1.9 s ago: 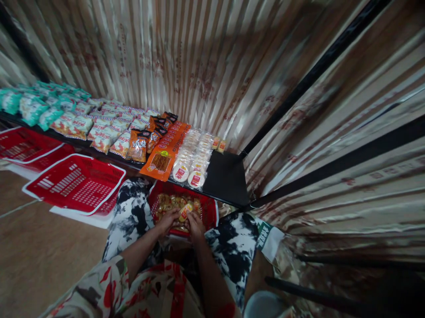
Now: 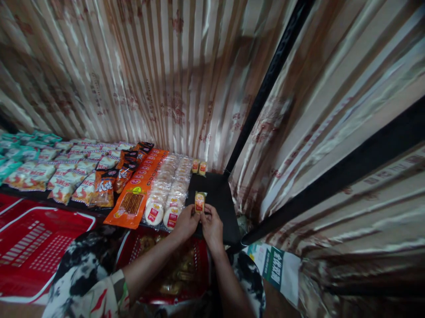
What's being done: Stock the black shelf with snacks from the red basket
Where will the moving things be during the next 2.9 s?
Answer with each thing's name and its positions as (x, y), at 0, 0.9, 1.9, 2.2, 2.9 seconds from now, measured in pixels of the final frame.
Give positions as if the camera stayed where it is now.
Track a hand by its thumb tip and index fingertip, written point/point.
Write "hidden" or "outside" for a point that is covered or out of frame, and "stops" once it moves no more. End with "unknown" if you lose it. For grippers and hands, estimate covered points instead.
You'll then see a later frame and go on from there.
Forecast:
small yellow snack packet with red label: (200, 201) (208, 183) (211, 176) (214, 174) (212, 170)
left hand: (198, 214)/(201, 208) (210, 193)/(212, 192) unknown
right hand: (202, 211)/(203, 206) (210, 192)/(211, 184) (213, 185)/(215, 178) (215, 182)/(217, 178) (214, 181)/(214, 175)

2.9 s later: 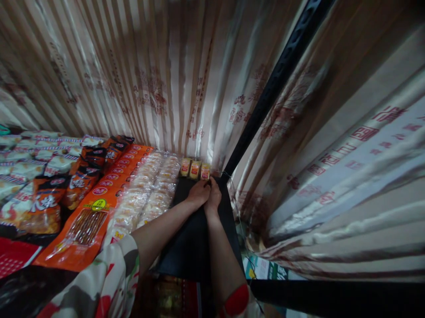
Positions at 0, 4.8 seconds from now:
left hand: (209, 186)/(213, 183) outside/(101, 316)
right hand: (207, 186)/(208, 177) outside/(137, 312)

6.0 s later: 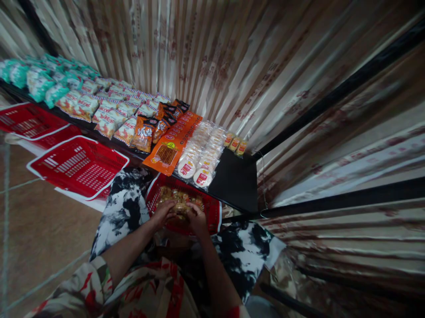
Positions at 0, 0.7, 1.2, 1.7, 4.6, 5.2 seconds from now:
small yellow snack packet with red label: (181, 208) (182, 208) (187, 209) (190, 212) (254, 154) (251, 151)
left hand: (177, 203)/(177, 202) (183, 211)/(181, 206) (183, 212)/(182, 204) (191, 222)/(191, 216) unknown
right hand: (188, 211)/(186, 205) (188, 206)/(190, 199) (191, 209)/(193, 198) (193, 208)/(196, 203) (251, 161)/(256, 156) (245, 159)/(251, 154)

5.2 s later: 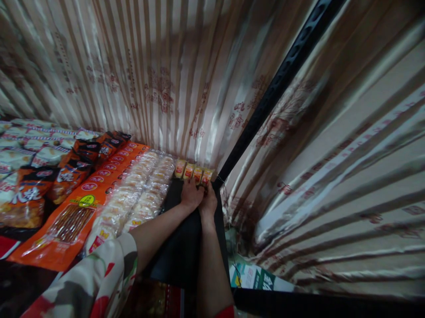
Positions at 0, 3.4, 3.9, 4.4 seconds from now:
right hand: (201, 190)/(208, 180) outside/(110, 307) unknown

